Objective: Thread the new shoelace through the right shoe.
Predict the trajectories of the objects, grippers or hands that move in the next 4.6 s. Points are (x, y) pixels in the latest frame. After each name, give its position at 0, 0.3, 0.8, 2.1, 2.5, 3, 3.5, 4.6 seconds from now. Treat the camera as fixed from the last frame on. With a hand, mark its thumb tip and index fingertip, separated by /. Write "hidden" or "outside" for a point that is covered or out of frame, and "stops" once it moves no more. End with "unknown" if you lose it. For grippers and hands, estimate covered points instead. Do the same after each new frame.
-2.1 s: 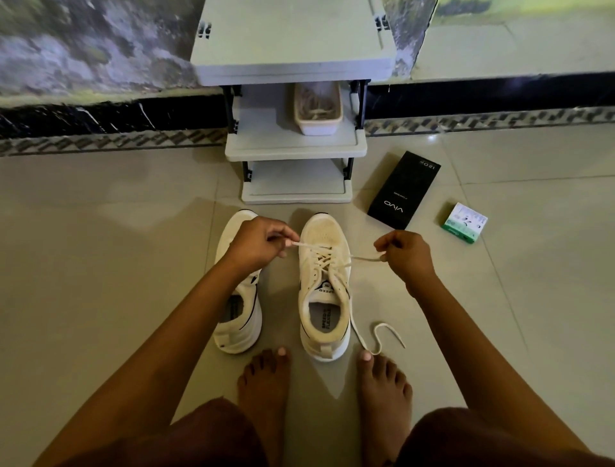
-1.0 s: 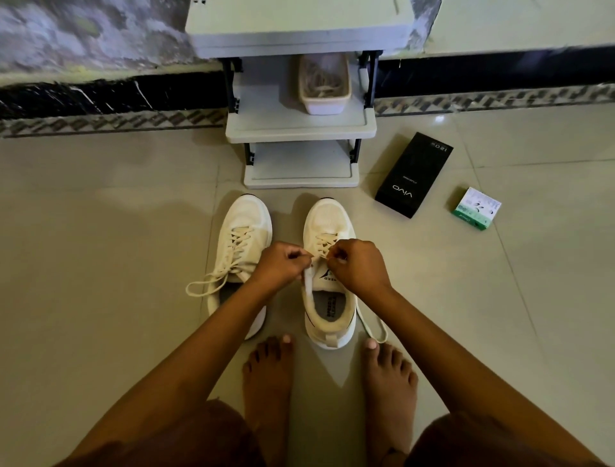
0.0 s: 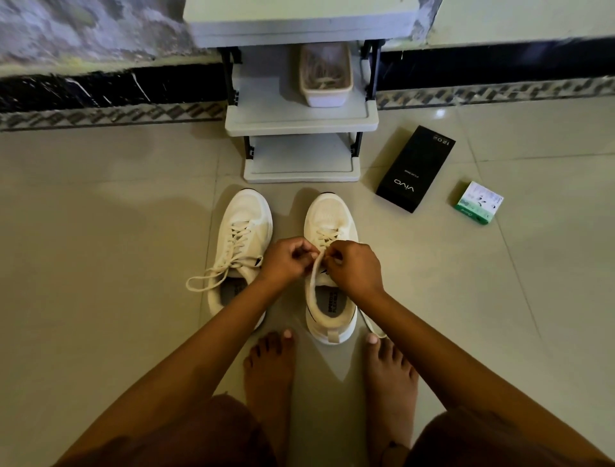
white shoelace: (323, 246) (319, 246) (325, 247) (327, 246) (330, 246) (331, 246) (340, 257) (344, 257)
left hand: (314, 253)/(318, 253) (290, 218)/(296, 225) (314, 247)/(306, 255) (290, 231)/(301, 236) (304, 247)/(313, 243) (330, 262)/(323, 253) (337, 263)/(332, 255) (331, 280)/(330, 245)
right hand: (327, 253)/(326, 251) (323, 256)/(333, 231) (324, 262)/(335, 232) (332, 260)/(346, 263) (347, 246)/(350, 253) (340, 264)/(344, 261) (344, 264)/(343, 264) (359, 237)/(357, 239)

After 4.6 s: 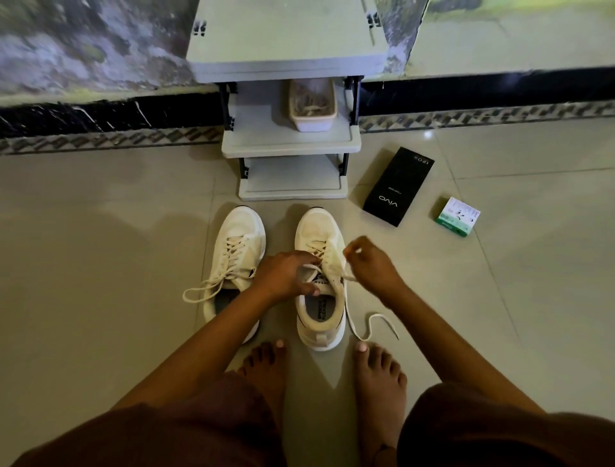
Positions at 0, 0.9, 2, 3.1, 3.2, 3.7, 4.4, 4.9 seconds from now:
white shoelace: (332, 267) (329, 266) (334, 252) (330, 252) (325, 257) (319, 261) (315, 252) (315, 253)
left hand: (320, 290)/(319, 257) (321, 288)/(316, 256) (324, 268)/(325, 243) (304, 249)/(297, 251) (306, 248)/(294, 252) (319, 280)/(314, 261) (301, 276)/(311, 268) (305, 276)/(311, 270)
right hand: (345, 248)/(343, 251) (341, 263)/(344, 275) (347, 209)/(338, 203) (367, 246)/(369, 224) (371, 256)/(372, 224) (327, 271)/(328, 271) (311, 272)/(315, 274) (313, 271)/(315, 275)

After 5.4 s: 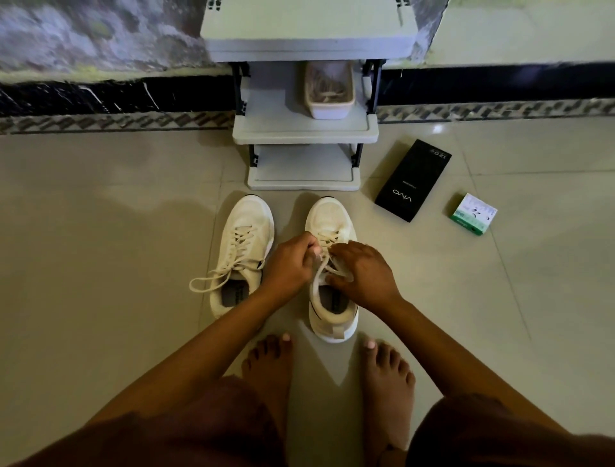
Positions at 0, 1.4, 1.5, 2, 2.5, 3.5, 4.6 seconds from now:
white shoelace: (326, 254) (333, 251) (333, 252) (330, 251) (333, 250) (339, 264) (356, 256)
left hand: (314, 244)/(315, 249) (330, 267)/(325, 254) (331, 268)/(325, 256) (305, 248)/(318, 243) (330, 268)/(331, 262) (338, 264)/(332, 261) (334, 275)/(331, 247)
right hand: (326, 275)/(331, 246) (346, 259)/(347, 266) (352, 258)/(349, 264) (336, 276)/(347, 268) (346, 269)/(347, 272) (347, 269)/(348, 271) (371, 220)/(369, 224)

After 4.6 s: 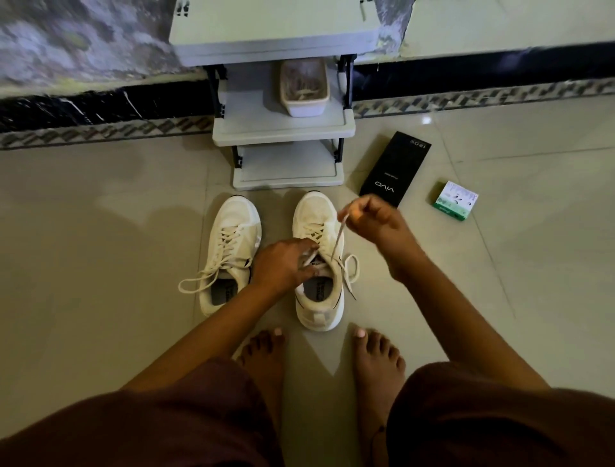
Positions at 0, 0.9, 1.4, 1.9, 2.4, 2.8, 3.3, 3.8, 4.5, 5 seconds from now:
white shoelace: (336, 246) (347, 265) (327, 258) (332, 229) (324, 244) (319, 256) (313, 259) (314, 252) (312, 249) (312, 247)
left hand: (320, 268)/(316, 241) (314, 275)/(315, 241) (309, 277)/(311, 248) (331, 239)/(334, 223) (300, 235)/(306, 246) (302, 242)/(306, 241) (306, 263)/(307, 256) (310, 275)/(305, 259) (302, 270)/(305, 259) (300, 255)/(301, 258)
right hand: (349, 211)/(346, 215) (350, 255)/(354, 265) (338, 259)/(336, 257) (351, 171)/(329, 174) (349, 215)/(348, 226) (342, 273)/(356, 256) (315, 265)/(316, 270) (315, 265)/(318, 269) (316, 262)/(315, 268) (313, 268)/(326, 243)

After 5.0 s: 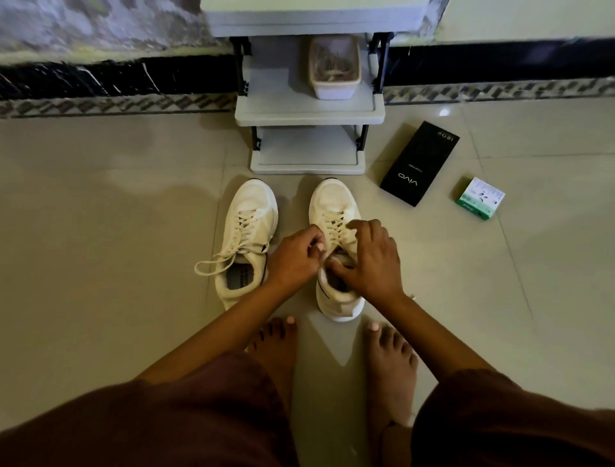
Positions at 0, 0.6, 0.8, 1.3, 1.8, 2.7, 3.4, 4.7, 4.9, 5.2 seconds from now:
white shoelace: (332, 237) (333, 240) (323, 235) (335, 236) (334, 238) (337, 224) (344, 206) (341, 211) stops
left hand: (319, 244)/(320, 247) (326, 250)/(319, 259) (302, 207)/(307, 223) (334, 246)/(330, 229) (311, 230)/(313, 221) (326, 109)/(326, 98) (352, 79)/(363, 66) (349, 157)/(361, 142) (331, 145)/(340, 139) (332, 169)/(328, 165)
right hand: (331, 258)/(347, 233) (344, 257)/(341, 228) (346, 255)/(347, 231) (346, 251)/(354, 257) (351, 254)/(358, 253) (375, 106)/(374, 101) (360, 84)/(357, 76) (353, 153)/(357, 153) (343, 163)/(346, 166) (347, 170)/(348, 171)

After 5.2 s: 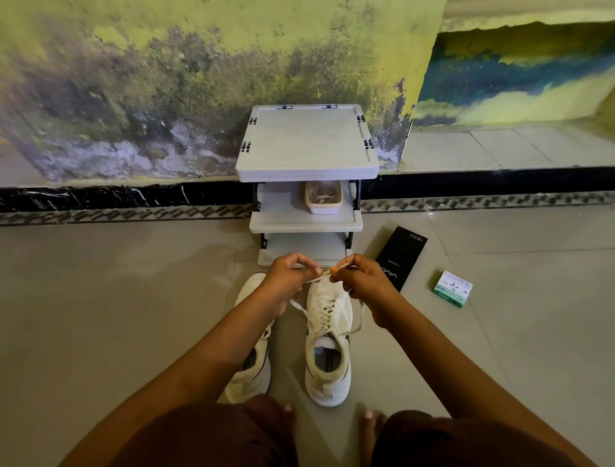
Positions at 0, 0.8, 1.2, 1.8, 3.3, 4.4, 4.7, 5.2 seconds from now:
white shoelace: (328, 303) (334, 300) (328, 311) (325, 332) (328, 309) (329, 315) stops
left hand: (321, 268)/(318, 265) (324, 254)/(325, 258) (299, 261)/(294, 271) (281, 327)/(283, 309) (322, 303)/(328, 296) (328, 319)/(332, 309) (322, 305)/(324, 307) (323, 314)/(328, 319)
right hand: (331, 269)/(332, 270) (341, 266)/(335, 267) (346, 288)/(352, 296) (363, 331)/(364, 319) (336, 308)/(325, 310) (332, 313)/(335, 314) (331, 315)/(335, 318) (334, 321)/(339, 320)

